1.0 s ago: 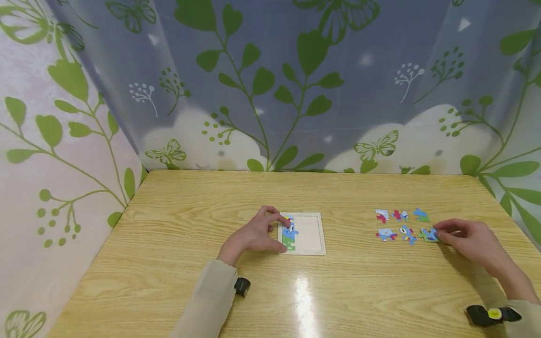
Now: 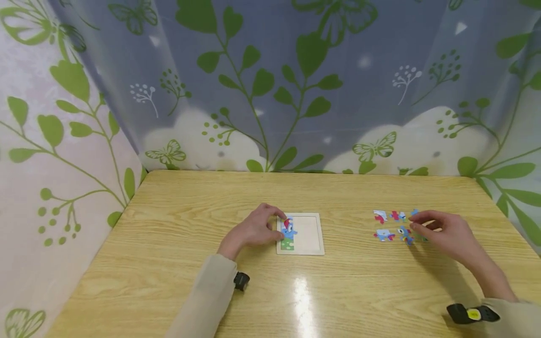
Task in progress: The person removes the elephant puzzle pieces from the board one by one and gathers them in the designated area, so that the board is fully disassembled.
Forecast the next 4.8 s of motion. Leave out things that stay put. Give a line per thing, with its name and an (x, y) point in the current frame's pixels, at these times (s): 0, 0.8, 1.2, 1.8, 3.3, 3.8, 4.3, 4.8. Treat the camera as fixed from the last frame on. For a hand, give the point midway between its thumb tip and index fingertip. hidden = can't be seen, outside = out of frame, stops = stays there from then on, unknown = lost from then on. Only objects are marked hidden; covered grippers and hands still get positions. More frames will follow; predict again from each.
right hand: (403, 220) (359, 217) (341, 218) (321, 218) (293, 223) (292, 223) (292, 222) (291, 219)

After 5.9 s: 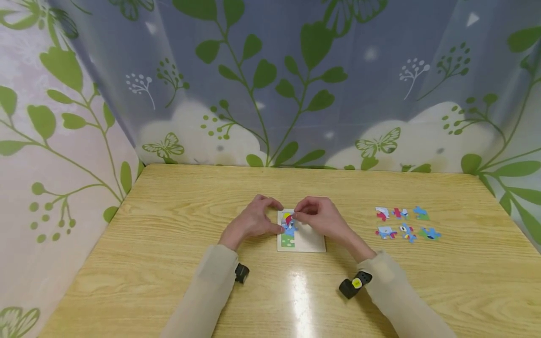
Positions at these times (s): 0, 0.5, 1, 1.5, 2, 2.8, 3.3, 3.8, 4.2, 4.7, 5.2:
yellow and red puzzle piece: (288, 218) (299, 221) (319, 229) (338, 236) (357, 242) (385, 252) (390, 251) stops
right hand: (294, 212) (304, 214) (321, 220) (339, 227) (357, 233) (382, 241) (386, 240) (386, 239) (377, 235) (353, 228) (323, 224)

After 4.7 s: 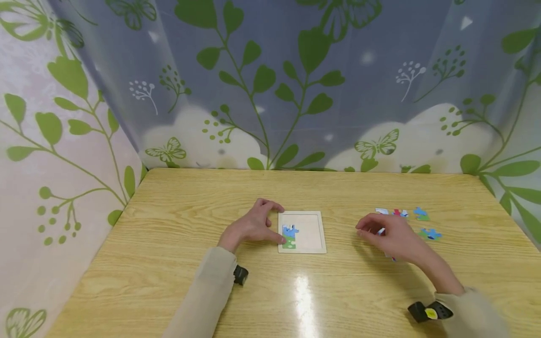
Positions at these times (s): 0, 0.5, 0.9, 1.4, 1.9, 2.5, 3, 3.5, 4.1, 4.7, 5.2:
light blue puzzle piece: (290, 231) (290, 231) (290, 231) (290, 231) (289, 231) (288, 231) (288, 229) (288, 231) (299, 228) (320, 229) (339, 228)
right hand: (353, 228) (323, 225) (303, 224) (294, 224) (292, 226) (291, 227) (292, 226) (290, 225) (301, 221) (323, 222) (341, 222)

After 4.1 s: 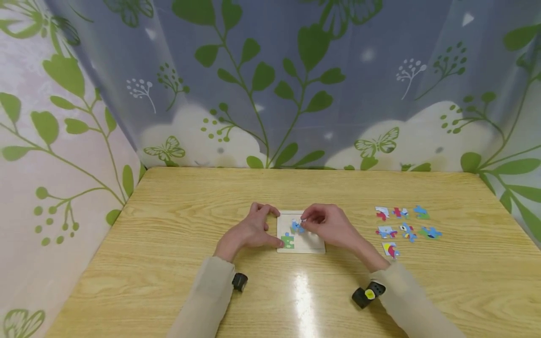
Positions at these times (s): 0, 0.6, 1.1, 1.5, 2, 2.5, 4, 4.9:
light blue puzzle piece: (298, 227) (320, 228) (339, 227) (355, 227) (378, 233) (399, 241) (415, 253) hidden
right hand: (301, 220) (322, 221) (341, 221) (356, 222) (378, 227) (397, 232) (408, 239) (368, 234)

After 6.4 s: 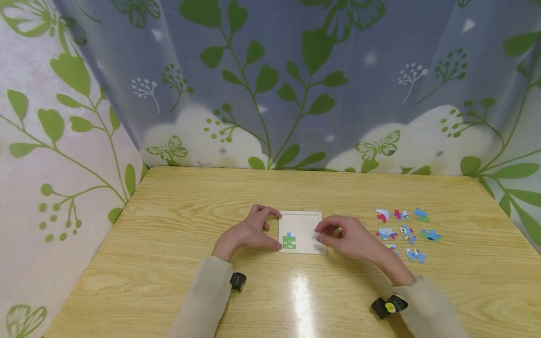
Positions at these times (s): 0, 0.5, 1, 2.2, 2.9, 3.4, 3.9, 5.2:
green puzzle piece with blue tab: (289, 242) (289, 242) (289, 242) (289, 241) (297, 237) (310, 236) (324, 236) (385, 238)
right hand: (315, 233) (300, 236) (295, 238) (294, 236) (302, 231) (314, 230) (328, 231) (385, 232)

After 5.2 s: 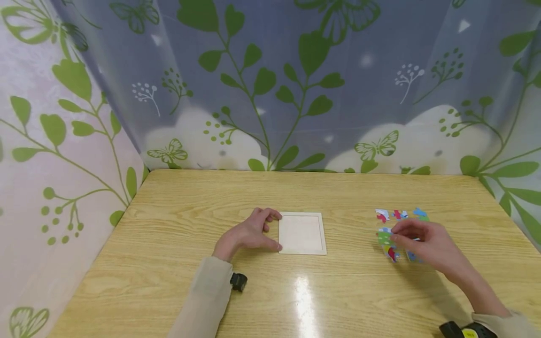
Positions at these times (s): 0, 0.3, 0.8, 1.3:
green puzzle piece with blue tab: (385, 238) (398, 238) (419, 241) (437, 252)
right hand: (385, 232) (398, 232) (417, 234) (431, 242)

